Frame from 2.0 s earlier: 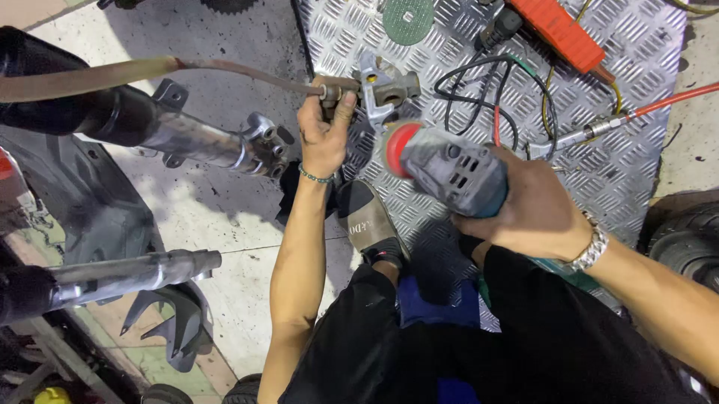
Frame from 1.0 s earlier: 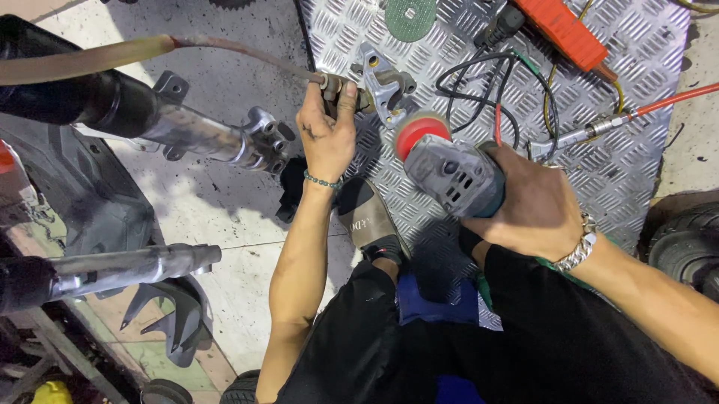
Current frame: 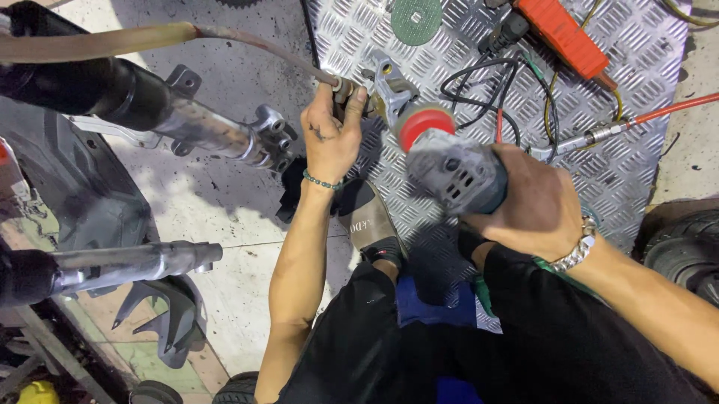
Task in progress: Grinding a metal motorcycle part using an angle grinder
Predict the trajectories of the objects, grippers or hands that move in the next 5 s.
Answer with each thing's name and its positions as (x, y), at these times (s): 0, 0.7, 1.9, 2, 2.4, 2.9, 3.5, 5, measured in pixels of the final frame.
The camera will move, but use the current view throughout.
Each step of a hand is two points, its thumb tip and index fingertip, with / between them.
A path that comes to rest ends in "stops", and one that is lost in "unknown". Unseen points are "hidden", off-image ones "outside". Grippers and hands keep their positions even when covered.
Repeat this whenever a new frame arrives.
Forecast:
angle grinder with red wire brush: (465, 177) (515, 151) (437, 171) (424, 182) (415, 190) (422, 192) (389, 206) (352, 241)
metal brake caliper with hose: (382, 94) (383, 140) (262, 240) (258, 237) (257, 256) (269, 232) (246, 218) (260, 230)
left hand: (360, 92)/(352, 97) (382, 181)/(370, 139) (285, 263)/(247, 214) (290, 251)/(248, 226) (209, 282)/(245, 231) (298, 254)/(267, 215) (199, 245)/(207, 186) (242, 237)/(248, 200)
right hand: (464, 215)/(488, 153) (494, 203)/(525, 143) (442, 227)/(432, 182) (432, 234)/(417, 193) (430, 240)/(423, 198) (433, 243)/(430, 202) (405, 253)/(396, 212) (375, 273)/(365, 236)

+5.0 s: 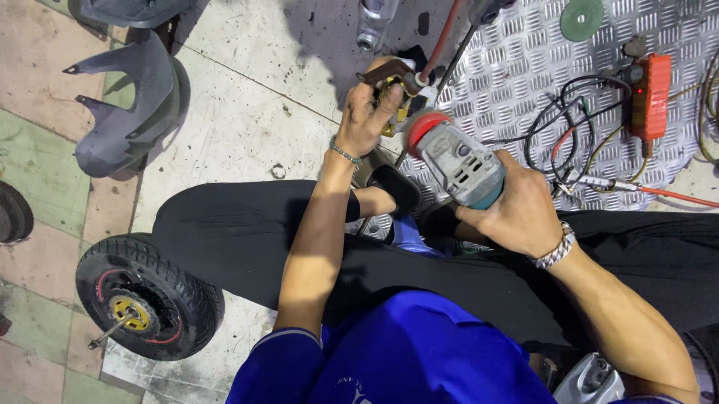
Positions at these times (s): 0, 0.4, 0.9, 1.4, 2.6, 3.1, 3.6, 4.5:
angle grinder with red wire brush: (467, 171) (477, 160) (479, 157) (474, 152) (452, 175) (455, 179) (462, 179) (456, 188)
left hand: (399, 89)/(408, 69) (392, 95)/(404, 76) (395, 88)/(407, 87) (396, 96)/(408, 73) (405, 95)/(409, 77) (400, 92)/(408, 78) (399, 85)/(403, 75) (381, 76)/(392, 68)
right hand: (466, 208)/(486, 174) (467, 203)/(485, 158) (463, 200)/(494, 159) (460, 197)/(493, 154) (459, 212)/(482, 165) (459, 215)/(483, 167) (466, 216)/(487, 172) (461, 226)/(478, 180)

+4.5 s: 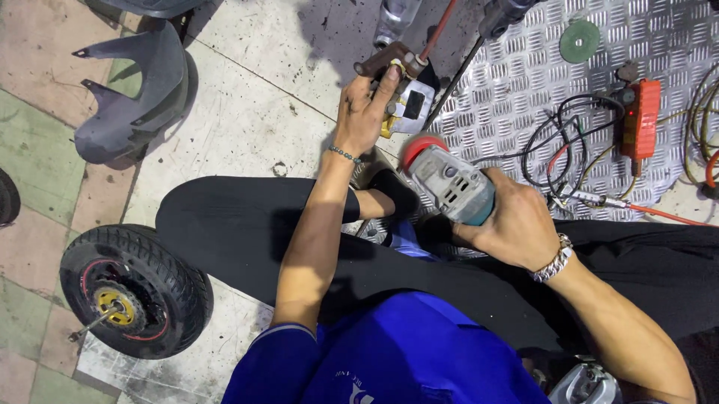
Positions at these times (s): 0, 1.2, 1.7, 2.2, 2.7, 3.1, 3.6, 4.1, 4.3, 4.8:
metal brake caliper with hose: (407, 103) (418, 109) (424, 113) (420, 110) (420, 112) (416, 108) (410, 102) stops
left hand: (394, 75)/(402, 70) (415, 88)/(414, 82) (421, 94)/(416, 88) (416, 93)/(413, 77) (418, 93)/(415, 88) (413, 90)/(404, 79) (397, 75)/(403, 85) (392, 72)/(398, 89) (392, 77)/(394, 98) (402, 79)/(404, 98)
right hand: (462, 226)/(480, 183) (462, 220)/(484, 178) (458, 229)/(481, 191) (460, 228)/(486, 189) (456, 228)/(482, 189) (461, 230)/(483, 191) (462, 226)/(482, 187) (451, 235)/(472, 186) (443, 238)/(463, 193) (441, 239)/(459, 197)

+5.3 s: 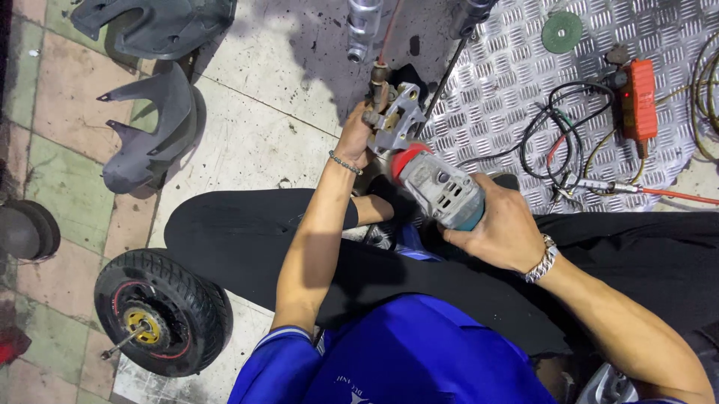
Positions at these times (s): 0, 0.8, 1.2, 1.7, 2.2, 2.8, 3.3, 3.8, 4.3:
angle grinder with red wire brush: (449, 195) (463, 176) (447, 172) (447, 172) (452, 165) (436, 179) (431, 188) (441, 184) (441, 189)
metal brake caliper with hose: (393, 116) (374, 101) (388, 104) (390, 106) (389, 110) (399, 101) (412, 105) (411, 99) (413, 96)
left hand: (377, 99)/(384, 108) (368, 105)/(366, 94) (372, 99)/(373, 91) (383, 114)/(384, 104) (391, 119)/(362, 103) (391, 106)/(375, 101) (419, 110)/(396, 100) (405, 101)/(397, 97) (418, 89)/(399, 86)
right hand: (443, 234)/(464, 188) (453, 214)/(482, 171) (443, 210)/(467, 163) (443, 208)/(469, 165) (448, 204)/(475, 160) (438, 217)/(463, 172) (430, 225)/(452, 180) (444, 221)/(463, 179) (438, 228)/(459, 175)

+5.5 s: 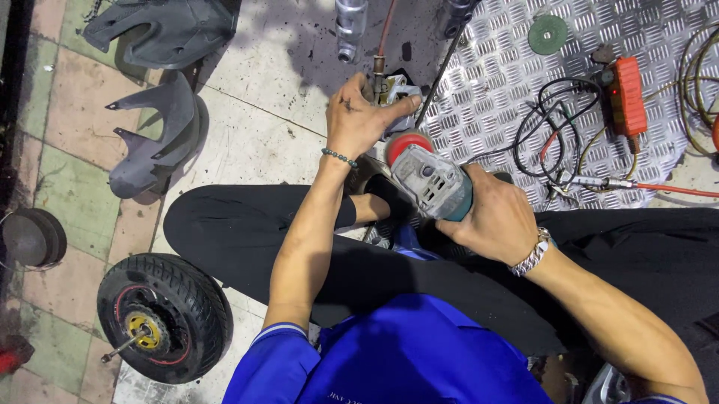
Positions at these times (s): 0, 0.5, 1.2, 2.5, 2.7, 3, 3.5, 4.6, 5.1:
angle grinder with red wire brush: (438, 186) (448, 187) (445, 186) (440, 163) (438, 165) (433, 173) (446, 165) (446, 180) (463, 162)
metal brake caliper with hose: (395, 99) (400, 102) (407, 107) (382, 114) (374, 117) (371, 123) (379, 120) (392, 112) (403, 112)
left hand: (416, 99)/(372, 107) (416, 95)/(374, 108) (408, 99)/(389, 106) (367, 112)/(368, 102) (370, 115)/(366, 105) (365, 123)/(360, 114) (365, 117)/(367, 111) (376, 110)/(376, 101) (388, 127)/(383, 94)
right hand: (447, 221)/(467, 180) (453, 223)/(470, 187) (449, 223)/(464, 186) (439, 200)/(463, 157) (439, 202)/(463, 157) (436, 209)/(458, 163) (439, 206)/(462, 158) (451, 217)/(462, 167) (454, 203)/(476, 157)

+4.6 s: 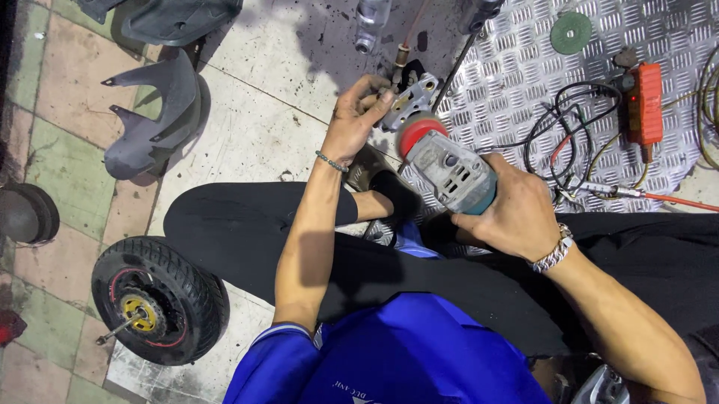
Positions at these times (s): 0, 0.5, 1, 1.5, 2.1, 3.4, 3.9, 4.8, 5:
angle grinder with red wire brush: (461, 177) (479, 159) (518, 149) (537, 169) (498, 178) (493, 168) (499, 166) (491, 164) (483, 166)
metal brake caliper with hose: (407, 102) (417, 103) (404, 90) (432, 64) (438, 93) (444, 98) (442, 101) (430, 106) (429, 107)
left hand: (391, 99)/(391, 89) (401, 117)/(397, 82) (425, 118)/(388, 71) (424, 64)/(428, 38) (422, 88)/(436, 72) (436, 99)/(451, 81) (436, 86)/(451, 83) (442, 87)/(434, 92) (441, 92)/(431, 99)
right hand: (463, 216)/(479, 164) (466, 202)/(493, 155) (496, 191)/(527, 152) (503, 205)/(542, 173) (481, 217)/(501, 184) (476, 205)/(498, 169) (481, 207)/(505, 169) (482, 199)/(510, 169) (475, 200)/(505, 167)

